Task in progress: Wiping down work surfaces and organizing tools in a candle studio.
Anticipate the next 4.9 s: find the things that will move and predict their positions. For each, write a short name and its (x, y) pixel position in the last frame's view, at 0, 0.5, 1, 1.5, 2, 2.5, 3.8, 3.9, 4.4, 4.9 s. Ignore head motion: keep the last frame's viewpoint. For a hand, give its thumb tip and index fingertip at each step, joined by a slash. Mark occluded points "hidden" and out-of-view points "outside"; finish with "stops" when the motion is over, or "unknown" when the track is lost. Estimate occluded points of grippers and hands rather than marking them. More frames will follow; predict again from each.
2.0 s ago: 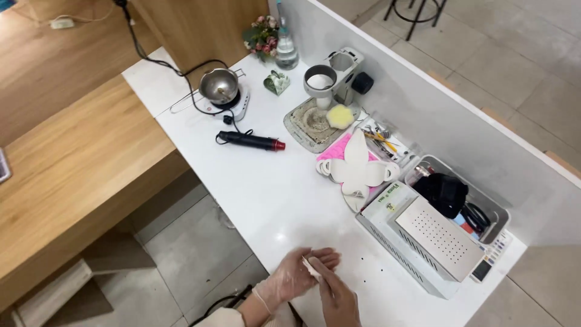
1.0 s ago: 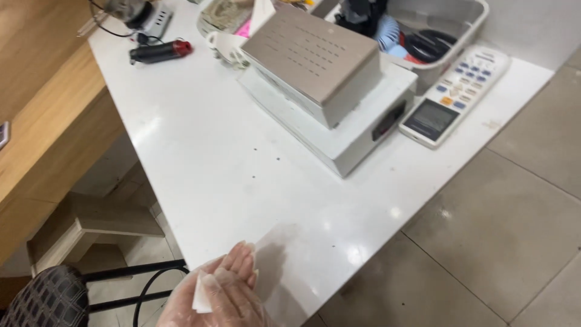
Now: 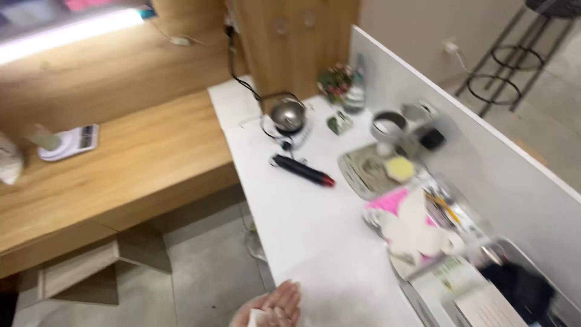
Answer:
folded white tissue: (257, 318) (177, 273) (124, 215) (190, 141) (140, 142) (157, 123) (122, 178) (129, 169) (134, 128) (115, 183)
left hand: (268, 295)/(286, 281) (171, 259)/(195, 240) (96, 241)/(123, 227) (105, 218)/(129, 213) (120, 244)/(140, 236) (111, 204)/(142, 211) (96, 204)/(138, 213) (96, 204)/(138, 213) stops
right hand: (263, 290)/(285, 274) (210, 264)/(225, 249) (123, 218)/(134, 210) (189, 142)/(191, 139) (146, 148)/(138, 143) (162, 126)/(158, 124) (132, 176)/(118, 179) (139, 163)/(128, 164) (134, 128)/(135, 128) (125, 180)/(116, 183)

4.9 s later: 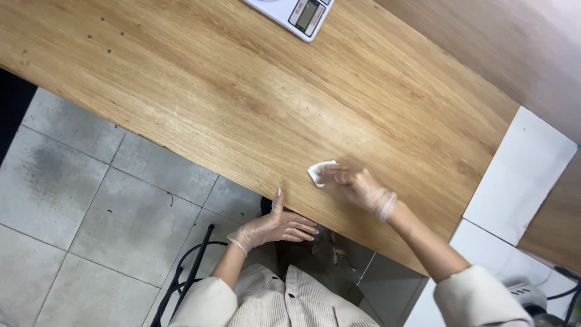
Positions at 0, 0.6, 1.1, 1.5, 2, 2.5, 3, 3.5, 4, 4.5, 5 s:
folded white tissue: (320, 172) (335, 163) (362, 150) (391, 200) (311, 208) (328, 183) (444, 212) (473, 198) (530, 192) (539, 174) (456, 156)
left hand: (283, 197)/(315, 230) (297, 194)/(330, 224) (297, 192)/(328, 221) (297, 191)/(325, 218) (288, 189)/(305, 201) (281, 181)/(302, 203) (300, 205)/(322, 237) (353, 226)/(370, 262) (351, 225)/(370, 258) (351, 222)/(371, 255) (345, 220)/(361, 252)
right hand: (336, 183)/(323, 179) (342, 175)/(330, 173) (360, 164)/(350, 158) (383, 221)/(383, 207) (313, 226)/(307, 211) (330, 201)/(321, 186) (445, 230)/(446, 219) (472, 207)/(473, 198) (525, 195)/(528, 185) (532, 188)/(535, 177) (453, 168)/(449, 155)

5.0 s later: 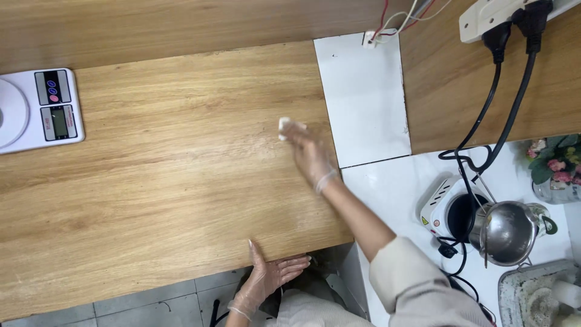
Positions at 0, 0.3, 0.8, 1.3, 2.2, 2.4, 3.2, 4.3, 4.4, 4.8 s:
folded white tissue: (287, 128) (282, 198) (270, 259) (305, 244) (487, 318) (568, 315) (557, 245) outside outside (345, 313)
left hand: (251, 243)/(298, 253) (246, 244)/(297, 254) (239, 255)/(285, 253) (254, 249)/(302, 249) (421, 251)/(460, 282) (504, 230)/(529, 261) (510, 182)/(503, 213) (388, 238)/(405, 255) (372, 239)/(387, 257) (341, 248)/(352, 264)
right hand: (294, 139)/(281, 132) (297, 195)/(287, 186) (280, 272)/(266, 266) (311, 260)/(300, 248) outside/(489, 311) outside/(572, 318) (557, 257)/(561, 241) outside outside (344, 320)/(340, 315)

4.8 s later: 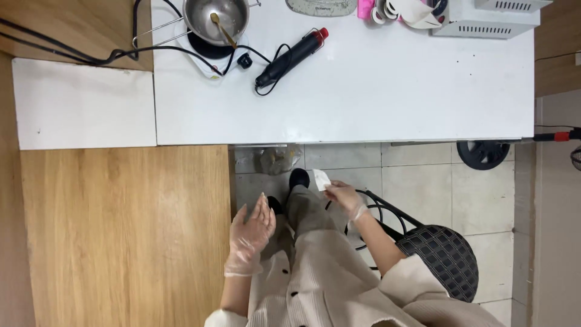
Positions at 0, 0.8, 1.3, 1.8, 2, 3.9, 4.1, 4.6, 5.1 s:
folded white tissue: (321, 179) hidden hidden (292, 149) (290, 138) hidden hidden hidden hidden
left hand: (244, 204)/(259, 195) (275, 205)/(288, 199) (255, 166)/(254, 168) (245, 165)/(242, 161) (249, 159)/(248, 158) (374, 219)/(371, 204) (416, 210)/(409, 198) outside/(560, 205) outside/(549, 172)
right hand: (326, 183)/(324, 182) (300, 140)/(299, 148) (294, 141)/(293, 134) (305, 148)/(299, 145) (301, 144)/(296, 135) (568, 317)/(560, 313) outside outside outside

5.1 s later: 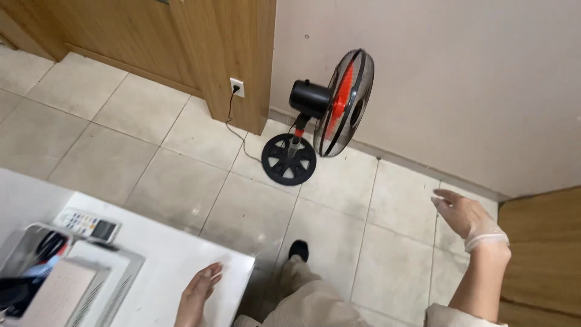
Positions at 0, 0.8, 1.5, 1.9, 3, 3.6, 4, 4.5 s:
black pedestal fan with red blades: (331, 104) (295, 62) (270, 62) (277, 54) (269, 49) (253, 61) stops
left hand: (204, 276)/(212, 274) (224, 114)/(231, 120) (243, 159)/(242, 162) (250, 153)/(251, 156) (248, 150)/(249, 151) (250, 150)/(251, 149) (249, 149)/(251, 147) (253, 159)/(254, 156)
right hand: (430, 202)/(435, 194) (293, 11)/(287, 13) (274, 24)/(274, 24) (273, 14)/(279, 13) outside/(283, 7) outside/(303, 0) outside outside

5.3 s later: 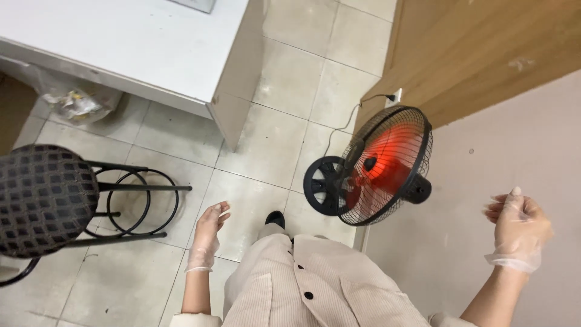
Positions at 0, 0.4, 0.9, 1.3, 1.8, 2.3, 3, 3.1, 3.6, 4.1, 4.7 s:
left hand: (217, 205)/(226, 203) (170, 256)/(182, 248) (117, 232)/(135, 224) (92, 174)/(113, 170) outside/(20, 73) outside outside outside outside outside outside
right hand: (514, 190)/(495, 202) (386, 187)/(375, 191) (218, 197)/(223, 177) (172, 104)/(178, 81) outside outside outside outside outside outside outside

